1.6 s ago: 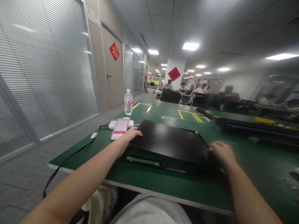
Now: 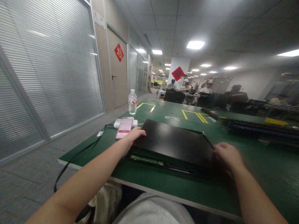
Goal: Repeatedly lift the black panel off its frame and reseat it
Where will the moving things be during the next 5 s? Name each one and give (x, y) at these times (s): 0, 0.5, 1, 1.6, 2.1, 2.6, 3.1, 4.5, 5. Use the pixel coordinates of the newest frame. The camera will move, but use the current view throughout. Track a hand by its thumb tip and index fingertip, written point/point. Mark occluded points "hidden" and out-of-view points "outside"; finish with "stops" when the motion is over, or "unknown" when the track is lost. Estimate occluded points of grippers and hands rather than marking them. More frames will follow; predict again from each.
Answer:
left hand: (146, 135)/(145, 132) (147, 135)/(146, 131) (146, 135)/(146, 129) (146, 135)/(148, 129) (146, 135)/(148, 129) (146, 134)/(147, 127) (148, 134)/(146, 125) (145, 137)/(144, 137) (148, 138)/(144, 135)

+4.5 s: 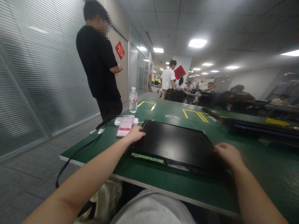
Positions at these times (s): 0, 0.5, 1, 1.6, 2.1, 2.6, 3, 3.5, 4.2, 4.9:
left hand: (146, 135)/(145, 135) (149, 136)/(144, 133) (148, 138)/(144, 133) (148, 138)/(144, 132) (147, 137)/(144, 132) (148, 137)/(144, 133) (148, 138)/(144, 134) (148, 140)/(147, 130) (148, 156)/(156, 142) (147, 157)/(156, 140)
right hand: (216, 147)/(215, 150) (216, 148)/(214, 149) (215, 148)/(214, 149) (215, 147)/(214, 150) (216, 146)/(214, 149) (216, 146)/(215, 149) (216, 147)/(214, 150) (214, 147)/(213, 149) (206, 150)/(202, 146) (206, 150)/(201, 146)

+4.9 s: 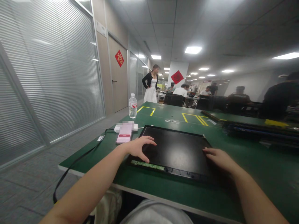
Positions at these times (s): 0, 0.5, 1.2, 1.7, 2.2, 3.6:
left hand: (147, 164)/(156, 146) (148, 146)/(149, 140) (139, 140)/(144, 139) (139, 141)/(144, 139) (141, 138)/(146, 131) (149, 139)/(149, 134)

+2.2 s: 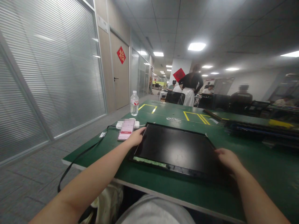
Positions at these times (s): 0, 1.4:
left hand: (142, 136)/(147, 129) (151, 136)/(150, 131)

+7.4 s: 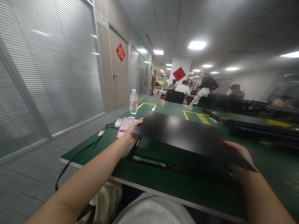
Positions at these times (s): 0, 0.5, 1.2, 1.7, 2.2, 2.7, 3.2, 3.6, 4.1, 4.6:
thin black rectangular panel: (181, 133) (171, 134) (171, 136) (174, 140) (176, 142) stops
left hand: (144, 122)/(148, 118) (138, 121)/(143, 115) (140, 126)/(142, 120) (146, 135)/(145, 128) (146, 138)/(146, 131) (147, 137)/(146, 132) (147, 136)/(146, 131) (147, 136)/(146, 131) (147, 136)/(146, 131) (148, 134)/(146, 130)

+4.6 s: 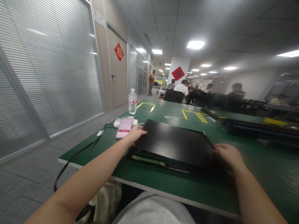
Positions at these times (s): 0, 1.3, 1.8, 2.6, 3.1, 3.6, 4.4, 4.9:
left hand: (147, 133)/(145, 129) (147, 132)/(145, 127) (145, 134)/(143, 131) (145, 137)/(143, 137) (145, 137)/(143, 137) (145, 137)/(143, 137) (147, 138)/(146, 132) (149, 155)/(156, 140)

